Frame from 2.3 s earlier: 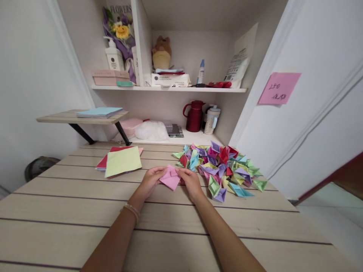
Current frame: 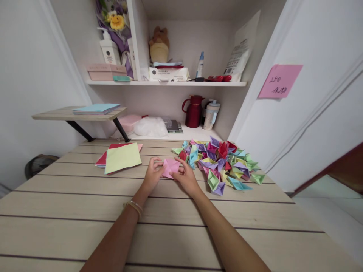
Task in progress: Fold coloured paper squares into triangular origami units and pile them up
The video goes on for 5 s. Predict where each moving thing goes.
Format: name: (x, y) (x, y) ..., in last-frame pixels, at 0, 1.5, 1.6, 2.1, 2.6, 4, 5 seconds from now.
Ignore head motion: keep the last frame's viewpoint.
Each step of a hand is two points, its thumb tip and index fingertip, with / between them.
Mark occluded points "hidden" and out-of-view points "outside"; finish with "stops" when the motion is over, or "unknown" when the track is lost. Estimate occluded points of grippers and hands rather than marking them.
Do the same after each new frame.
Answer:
left hand: (168, 167)/(163, 162) (167, 163)/(168, 172) (167, 163)/(169, 171) (168, 169)/(172, 166) (171, 173)/(174, 164) (174, 172)/(175, 167) (168, 167)/(168, 168)
right hand: (171, 173)/(175, 159) (176, 167)/(174, 168) (176, 167)/(174, 168) (176, 169)/(177, 164) (178, 169)/(180, 160) (174, 173)/(170, 167) (177, 165)/(174, 168)

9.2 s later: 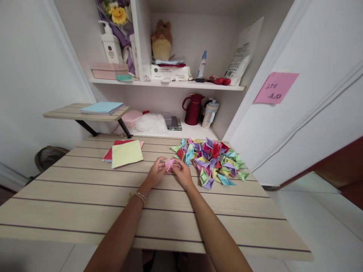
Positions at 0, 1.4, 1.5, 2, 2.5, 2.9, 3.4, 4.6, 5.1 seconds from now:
right hand: (172, 167)/(172, 160) (172, 165)/(168, 166) (173, 164)/(168, 165) (172, 163)/(171, 163) (170, 166)/(170, 161) (170, 166)/(170, 161) (169, 167)/(168, 159) (173, 168)/(171, 160) (172, 166)/(182, 154)

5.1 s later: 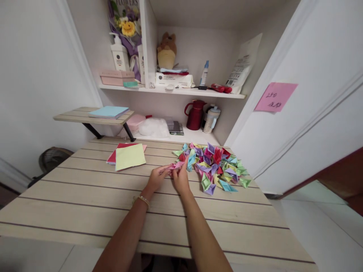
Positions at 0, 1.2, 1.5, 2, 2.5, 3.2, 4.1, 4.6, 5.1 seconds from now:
pink origami paper: (178, 165) (172, 166) (170, 168) stops
right hand: (175, 170)/(184, 158) (173, 169)/(172, 166) (173, 168)/(172, 169) (171, 171)/(169, 168) (171, 175)/(168, 168) (172, 172)/(169, 167) (172, 168)/(170, 165) (172, 169)/(171, 167) (173, 168)/(172, 168)

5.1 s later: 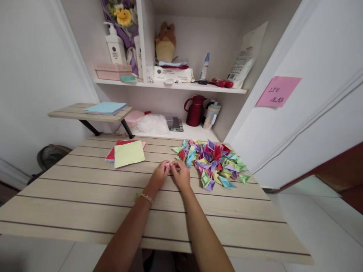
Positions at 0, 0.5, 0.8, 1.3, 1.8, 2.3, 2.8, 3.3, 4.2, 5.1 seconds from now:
pink origami paper: (167, 166) (167, 165) (165, 164) (170, 164) (162, 160) (163, 161) (168, 159) (196, 155) stops
yellow origami paper: (129, 154) (129, 154) (129, 154) (129, 154) (129, 154) (129, 154) (129, 154) (129, 154) (129, 153) (170, 159)
left hand: (169, 167)/(170, 163) (169, 167)/(169, 163) (166, 164)/(167, 162) (167, 164)/(169, 158) (166, 164)/(165, 160) (161, 161)/(161, 158) (159, 159)/(160, 156) (145, 161)/(145, 158) (141, 158)/(140, 158) (158, 162)/(152, 156)
right hand: (172, 165)/(171, 165) (171, 167)/(171, 167) (168, 168)/(168, 169) (172, 164)/(171, 165) (167, 166)/(168, 164) (165, 167)/(164, 171) (174, 163)/(173, 171) (193, 159)/(188, 159) (183, 160)/(181, 159) (179, 161)/(179, 161)

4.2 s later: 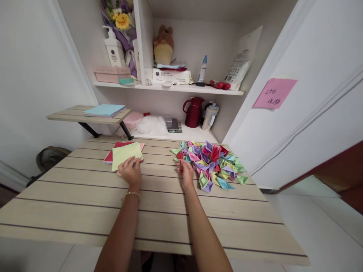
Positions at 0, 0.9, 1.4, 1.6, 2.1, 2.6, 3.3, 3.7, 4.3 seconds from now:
yellow origami paper: (127, 155) (168, 161) (169, 161) (166, 161) (158, 163) (158, 159) (160, 158) (157, 158) (164, 163)
left hand: (139, 159)/(139, 159) (156, 164)/(151, 157) (158, 165)/(150, 157) (154, 162)/(146, 159) (155, 167)/(157, 167) (163, 170)/(160, 169) (159, 164)/(158, 167) (155, 162)/(159, 161) (164, 168)/(163, 165)
right hand: (182, 162)/(179, 160) (178, 162)/(177, 163) (177, 164)/(183, 154) (172, 167)/(173, 158) (163, 173)/(163, 168) (167, 169)/(168, 166) (167, 168)/(167, 167) (164, 172)/(173, 157) unknown

